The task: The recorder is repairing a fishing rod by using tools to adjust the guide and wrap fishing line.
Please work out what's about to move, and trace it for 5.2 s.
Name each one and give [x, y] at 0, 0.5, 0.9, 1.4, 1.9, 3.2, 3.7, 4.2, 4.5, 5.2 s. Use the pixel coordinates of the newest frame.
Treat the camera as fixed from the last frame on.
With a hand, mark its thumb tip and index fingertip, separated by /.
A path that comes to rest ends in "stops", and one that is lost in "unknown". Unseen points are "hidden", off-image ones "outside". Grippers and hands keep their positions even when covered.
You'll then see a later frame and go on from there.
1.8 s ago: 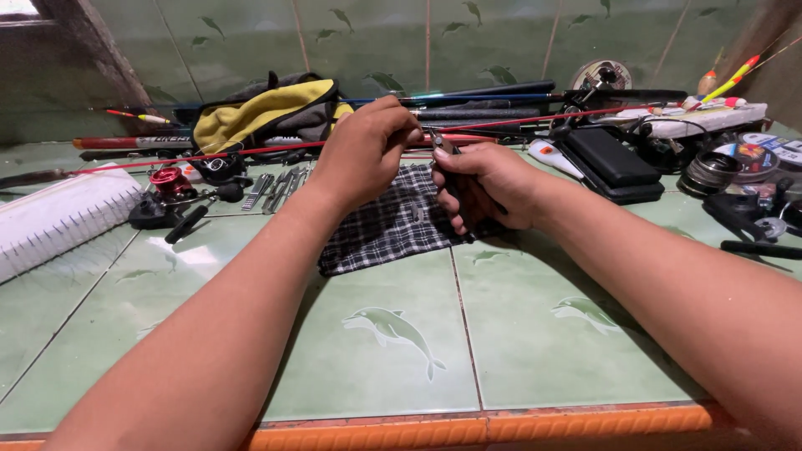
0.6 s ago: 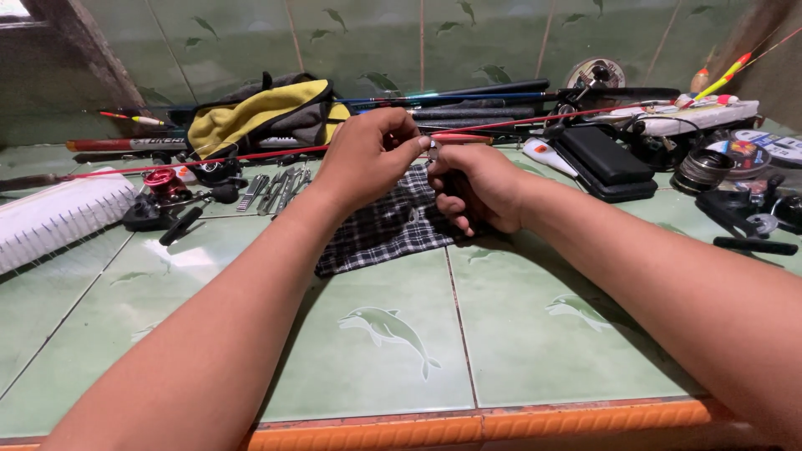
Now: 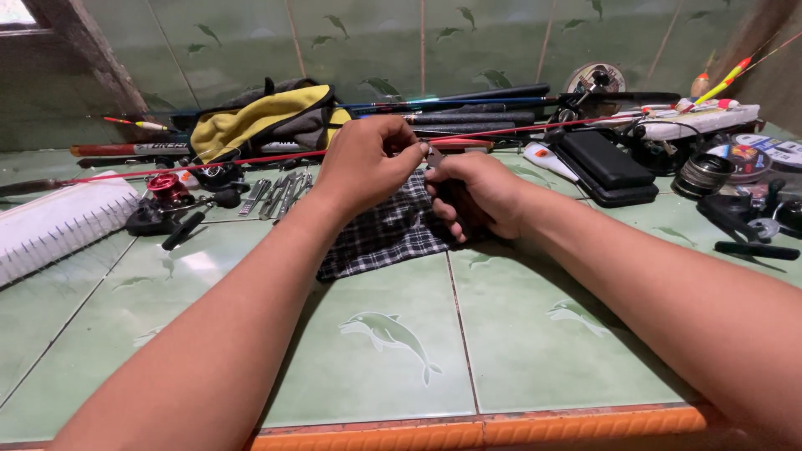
thin red fishing rod: [420, 140] [418, 136] [418, 136] [419, 134] [419, 133] [418, 129] stops
small dark-handled pliers: [442, 180] [437, 181] [437, 180] [440, 177] [464, 161] [470, 149] [438, 168] stops
left hand: [420, 148]/[418, 150] [414, 138]/[415, 144] [409, 139]/[408, 144] [407, 146]/[404, 148] [411, 134]/[411, 132] [405, 135]/[416, 125] [401, 130]/[416, 124] stops
right hand: [428, 177]/[432, 191] [421, 178]/[422, 188] [420, 176]/[419, 189] [426, 177]/[429, 192] [442, 172]/[452, 189] [458, 124]/[443, 138] [425, 158]/[412, 168] [423, 155]/[410, 168] [423, 151]/[415, 169] [425, 155]/[418, 169]

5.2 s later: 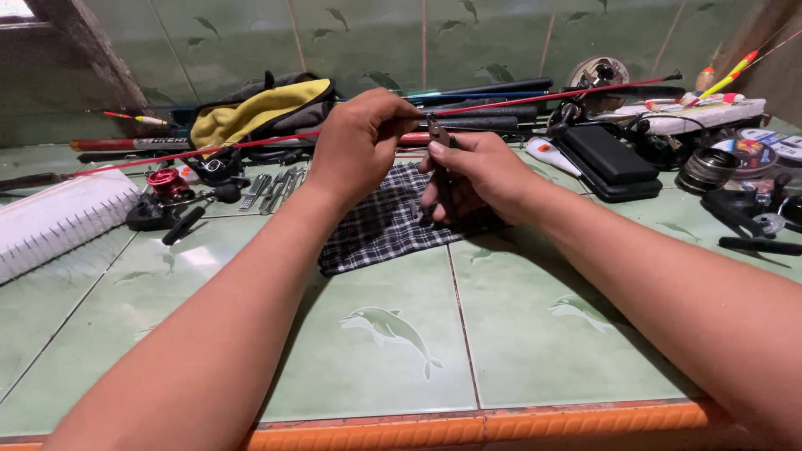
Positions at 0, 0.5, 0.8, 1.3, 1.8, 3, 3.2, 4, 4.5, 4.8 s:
thin red fishing rod: [420, 116] [417, 119] [418, 119] [418, 115] [418, 126] [415, 158] stops
small dark-handled pliers: [444, 160] [441, 163] [439, 163] [445, 159] [449, 169] [471, 154] [474, 156] [473, 157] stops
left hand: [407, 120]/[421, 119] [410, 122]/[418, 123] [404, 120]/[416, 124] [409, 121]/[415, 120] [412, 126]/[421, 126] [415, 164]/[419, 155] stops
right hand: [427, 148]/[421, 162] [430, 140]/[416, 163] [430, 137]/[416, 162] [430, 132]/[429, 165] [433, 166]/[438, 178] [469, 169]/[470, 136] [470, 179]/[467, 145] [467, 172]/[454, 147] [465, 173]/[450, 148] [465, 171]/[447, 149]

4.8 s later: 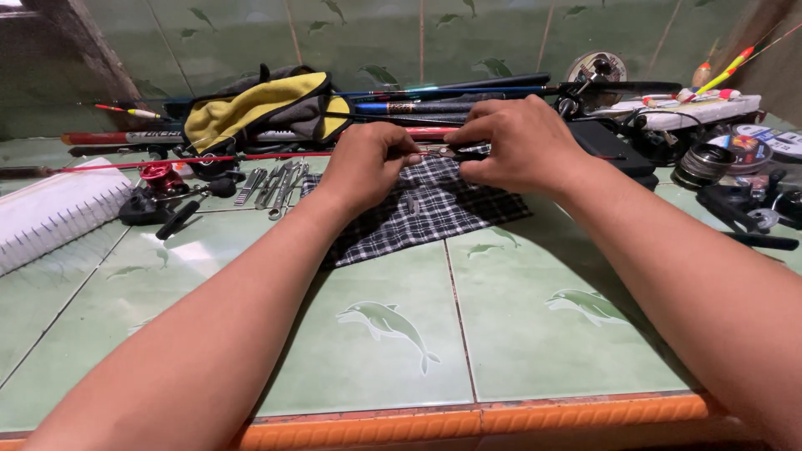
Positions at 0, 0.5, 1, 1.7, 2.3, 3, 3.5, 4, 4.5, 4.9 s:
thin red fishing rod: [416, 153] [418, 153] [418, 158] [415, 155] [418, 161] [419, 163] [418, 156] [419, 164] stops
left hand: [419, 159]/[418, 151] [420, 159]/[420, 155] [421, 164]/[423, 158] [418, 160]/[420, 155] [423, 165]/[425, 159] [423, 167]/[425, 163] [424, 164]/[423, 159] [424, 168]/[425, 164] stops
right hand: [467, 164]/[448, 141] [463, 165]/[450, 143] [456, 165]/[459, 145] [454, 164]/[462, 146] [453, 169]/[476, 152] [448, 173]/[475, 162] [447, 165]/[482, 177] [451, 169]/[471, 154] [463, 186]/[468, 148] [461, 187]/[464, 155]

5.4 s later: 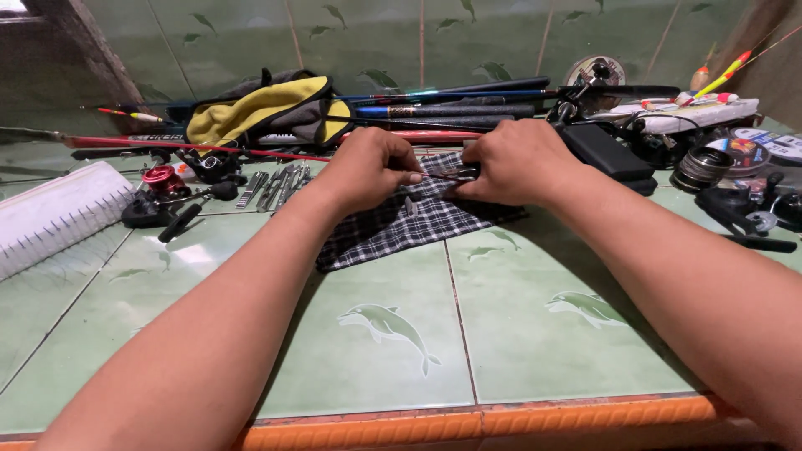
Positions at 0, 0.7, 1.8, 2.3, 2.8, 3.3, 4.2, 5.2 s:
thin red fishing rod: [419, 173] [417, 172] [419, 189] [419, 190] [420, 192] [420, 194] [419, 197] [428, 181]
left hand: [420, 179]/[420, 173] [416, 174]/[418, 169] [419, 194]/[426, 188] [420, 196]/[427, 190] [419, 198]/[428, 191] [418, 199]/[426, 192] [414, 205]/[421, 193] [425, 181]/[428, 181]
right hand: [457, 190]/[473, 172] [455, 193]/[467, 161] [438, 193]/[484, 190] [437, 202]/[464, 191] [436, 201]/[468, 192] [436, 203]/[471, 195] [453, 201]/[453, 184] [461, 192]/[463, 188]

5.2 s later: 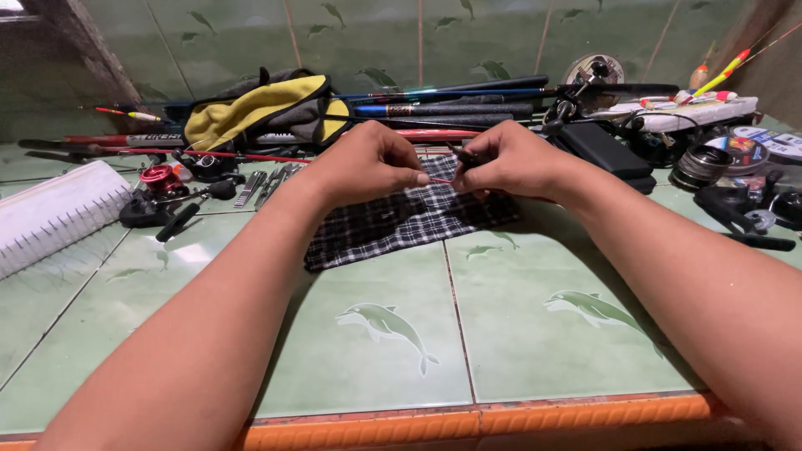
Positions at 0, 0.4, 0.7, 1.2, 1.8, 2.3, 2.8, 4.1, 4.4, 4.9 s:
thin red fishing rod: [424, 179] [422, 175] [421, 175] [417, 175] [411, 144] [406, 121] [413, 112] stops
small dark-handled pliers: [474, 159] [472, 157] [470, 158] [474, 159] [482, 103] [446, 149] [445, 149] [443, 147] [443, 147] [451, 150]
left hand: [421, 179]/[423, 179] [418, 173]/[431, 169] [414, 177]/[427, 170] [408, 175]/[421, 172] [402, 147]/[407, 147] [394, 128]/[400, 128] [406, 117]/[416, 117] [393, 120]/[418, 117] [399, 115]/[418, 117] [407, 114]/[416, 119]
right hand: [457, 190]/[459, 186] [457, 183]/[455, 177] [456, 184]/[452, 177] [455, 183]/[450, 173] [467, 126]/[476, 105] [428, 163]/[421, 154] [426, 157]/[417, 158] [430, 139]/[423, 160] [433, 134]/[423, 164] [435, 131]/[441, 163]

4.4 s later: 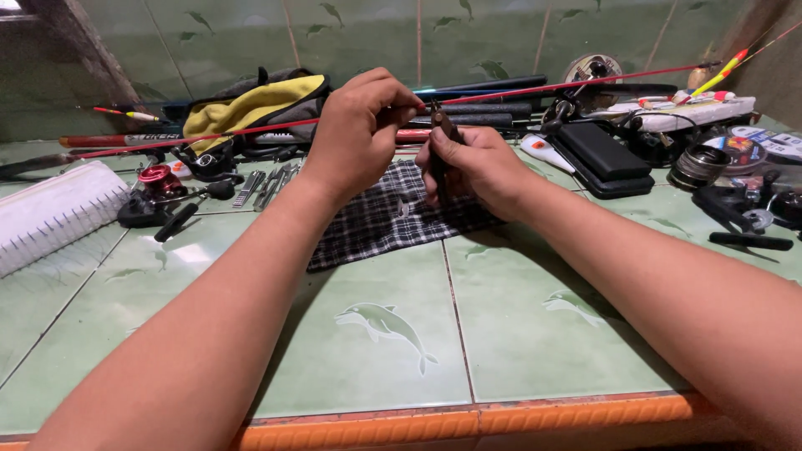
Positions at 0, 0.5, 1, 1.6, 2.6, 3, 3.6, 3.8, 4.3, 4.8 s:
thin red fishing rod: [420, 106] [419, 108] [419, 109] [418, 109] [416, 131] [405, 120] [401, 99] [401, 88] [400, 78] [414, 101]
small dark-handled pliers: [442, 145] [450, 148] [446, 150] [451, 150] [466, 129] [494, 106] [531, 81] [542, 69] [559, 68] [493, 114]
left hand: [398, 113]/[417, 115] [406, 112]/[416, 116] [397, 119]/[422, 116] [397, 117]/[414, 116] [409, 135]/[410, 132] [365, 129]/[364, 129] [319, 108]/[315, 115] [315, 97]/[298, 106] [335, 80]/[319, 93] [409, 104]/[387, 107]
right hand: [432, 132]/[422, 162] [434, 129]/[440, 161] [433, 138]/[424, 162] [434, 128]/[440, 161] [448, 137]/[453, 122] [475, 115]/[485, 109] [512, 91]/[511, 91] [519, 81]/[523, 78] [552, 79]/[540, 68] [464, 109]/[469, 94]

